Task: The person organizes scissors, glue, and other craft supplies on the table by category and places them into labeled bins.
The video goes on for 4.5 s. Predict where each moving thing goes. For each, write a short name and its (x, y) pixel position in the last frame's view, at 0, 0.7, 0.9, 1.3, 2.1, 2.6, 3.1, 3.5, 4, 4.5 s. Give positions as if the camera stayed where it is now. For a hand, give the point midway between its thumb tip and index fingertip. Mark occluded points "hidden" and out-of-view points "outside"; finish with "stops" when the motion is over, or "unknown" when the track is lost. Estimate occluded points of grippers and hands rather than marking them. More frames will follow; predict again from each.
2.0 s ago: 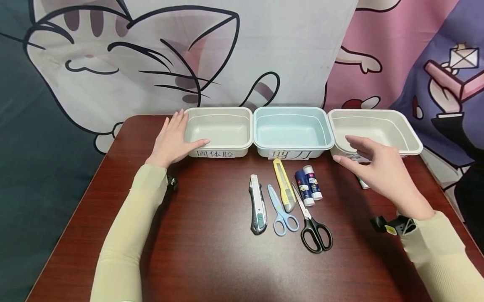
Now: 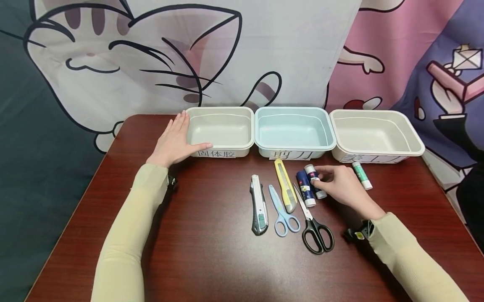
small blue glue stick with white cap: (315, 181) (315, 171) (311, 168) (299, 157) (275, 134) (259, 127) (196, 137) stops
right hand: (315, 176) (315, 166) (311, 161) (298, 150) (274, 125) (259, 117) (253, 115) (256, 117) (273, 118) (294, 125)

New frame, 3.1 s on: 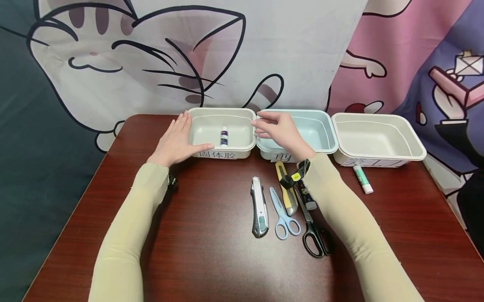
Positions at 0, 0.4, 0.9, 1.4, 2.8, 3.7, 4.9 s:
right hand: (255, 117) (258, 119) (276, 120) (296, 127) (344, 150) (377, 153) (376, 173)

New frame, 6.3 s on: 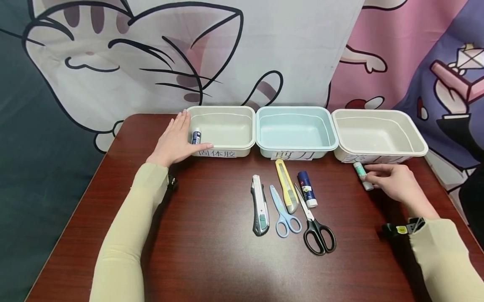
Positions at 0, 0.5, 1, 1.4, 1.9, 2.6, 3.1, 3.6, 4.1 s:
green and white glue stick: (364, 176) (362, 176) (363, 176) (359, 173) (348, 173) (324, 177) (305, 181) (283, 182) (266, 172)
right hand: (366, 173) (363, 174) (364, 174) (361, 171) (349, 171) (325, 175) (304, 179) (283, 179) (266, 169)

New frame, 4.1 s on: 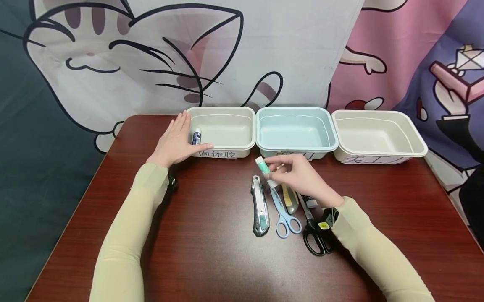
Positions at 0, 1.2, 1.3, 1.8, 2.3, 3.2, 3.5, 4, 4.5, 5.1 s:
green and white glue stick: (266, 172) (251, 122) (247, 123) (206, 135) stops
large dark blue glue stick: (311, 200) (311, 200) (311, 200) (311, 200) (311, 200) (311, 200) (311, 200) (311, 200) (311, 200) (307, 190)
right hand: (266, 170) (253, 116) (253, 114) (251, 116) (258, 118) (290, 135) (299, 149) (310, 166) (314, 179) (308, 185)

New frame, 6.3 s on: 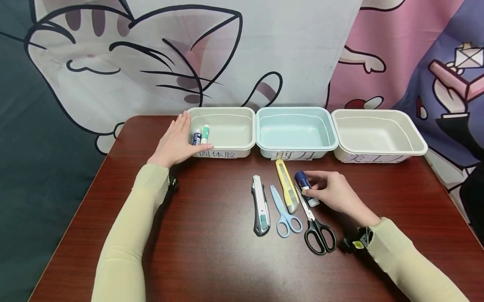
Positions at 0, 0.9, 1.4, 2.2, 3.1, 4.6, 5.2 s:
large dark blue glue stick: (306, 189) (305, 184) (299, 176) (281, 161) (263, 136) (215, 135) (215, 135)
right hand: (305, 183) (303, 177) (295, 170) (278, 154) (262, 125) (262, 120) (282, 130)

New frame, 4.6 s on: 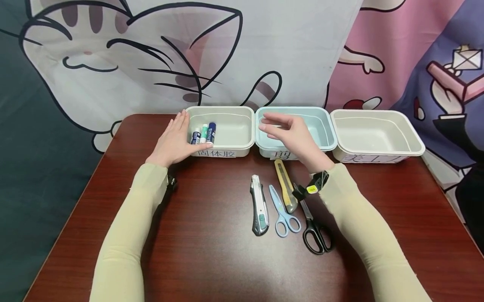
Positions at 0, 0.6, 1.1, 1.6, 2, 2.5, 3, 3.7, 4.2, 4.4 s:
right hand: (261, 120) (282, 130) (293, 139) (300, 148) (301, 154) (304, 166) (309, 179) (310, 209) (308, 223) (312, 217)

